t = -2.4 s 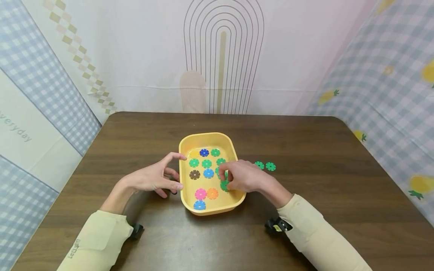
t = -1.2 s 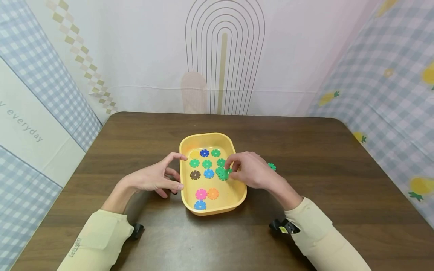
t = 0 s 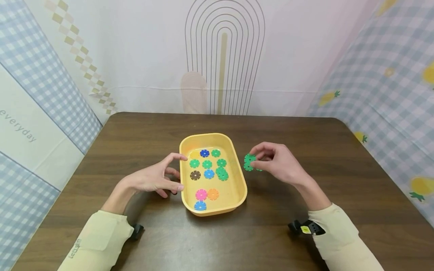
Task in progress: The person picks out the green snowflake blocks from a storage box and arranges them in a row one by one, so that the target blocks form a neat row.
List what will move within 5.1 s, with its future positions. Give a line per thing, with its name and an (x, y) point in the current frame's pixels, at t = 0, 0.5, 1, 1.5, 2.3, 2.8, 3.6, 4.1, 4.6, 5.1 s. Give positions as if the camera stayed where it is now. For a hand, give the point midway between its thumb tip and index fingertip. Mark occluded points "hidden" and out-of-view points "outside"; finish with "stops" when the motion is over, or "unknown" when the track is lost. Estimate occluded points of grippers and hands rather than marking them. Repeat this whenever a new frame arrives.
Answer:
green snowflake block: (250, 159) (260, 159) (273, 156) (281, 159) (281, 166) stops
right hand: (252, 160) (263, 159) (275, 156) (283, 159) (283, 165) (284, 166) (284, 167) (279, 158) (248, 159) (231, 168)

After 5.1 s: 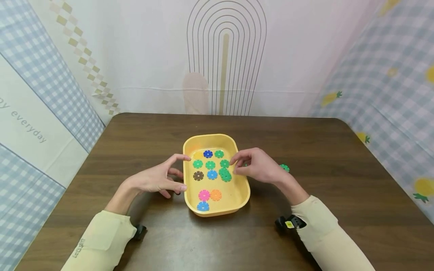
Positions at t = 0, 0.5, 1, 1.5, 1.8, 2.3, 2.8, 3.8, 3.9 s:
right hand: (234, 169) (228, 174) (227, 177) (227, 176) (226, 177) (227, 177) (227, 177) (228, 174) (228, 174)

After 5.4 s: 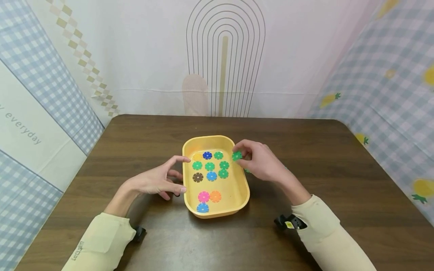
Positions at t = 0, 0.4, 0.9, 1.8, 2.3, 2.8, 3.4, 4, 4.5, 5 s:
green snowflake block: (237, 156) (242, 157) (249, 157) (268, 159) (276, 159) (286, 159) (294, 164) (295, 168) stops
right hand: (237, 157) (242, 157) (250, 157) (268, 159) (276, 159) (288, 158) (296, 163) (296, 167) stops

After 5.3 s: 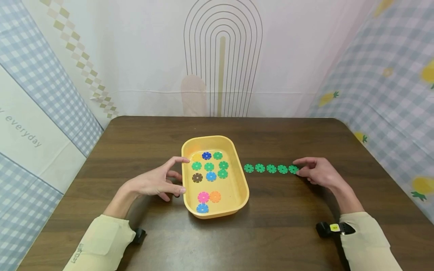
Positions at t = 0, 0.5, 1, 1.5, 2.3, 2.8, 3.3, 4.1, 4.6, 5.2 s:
right hand: (296, 168) (295, 159) (272, 153) (241, 160) (228, 167) (226, 172) (225, 176) (223, 176) (225, 177) (228, 178)

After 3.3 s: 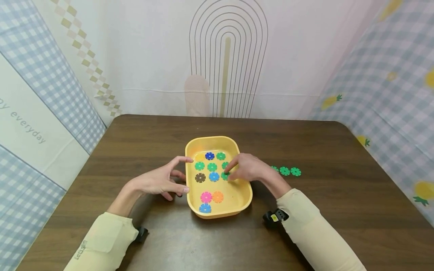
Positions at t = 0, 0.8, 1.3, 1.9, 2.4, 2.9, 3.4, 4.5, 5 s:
right hand: (228, 176) (226, 176) (228, 178) (231, 179) (231, 178) (231, 179) (233, 178) (234, 176) (236, 172)

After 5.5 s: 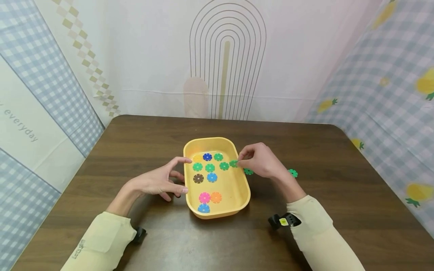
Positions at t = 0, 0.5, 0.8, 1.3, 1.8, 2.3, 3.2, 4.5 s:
green snowflake block: (234, 163) (239, 157) (244, 156) (251, 156) (258, 157) (271, 156) (293, 160) (304, 173)
right hand: (240, 163) (245, 158) (249, 155) (255, 155) (261, 155) (273, 156) (295, 159) (307, 171)

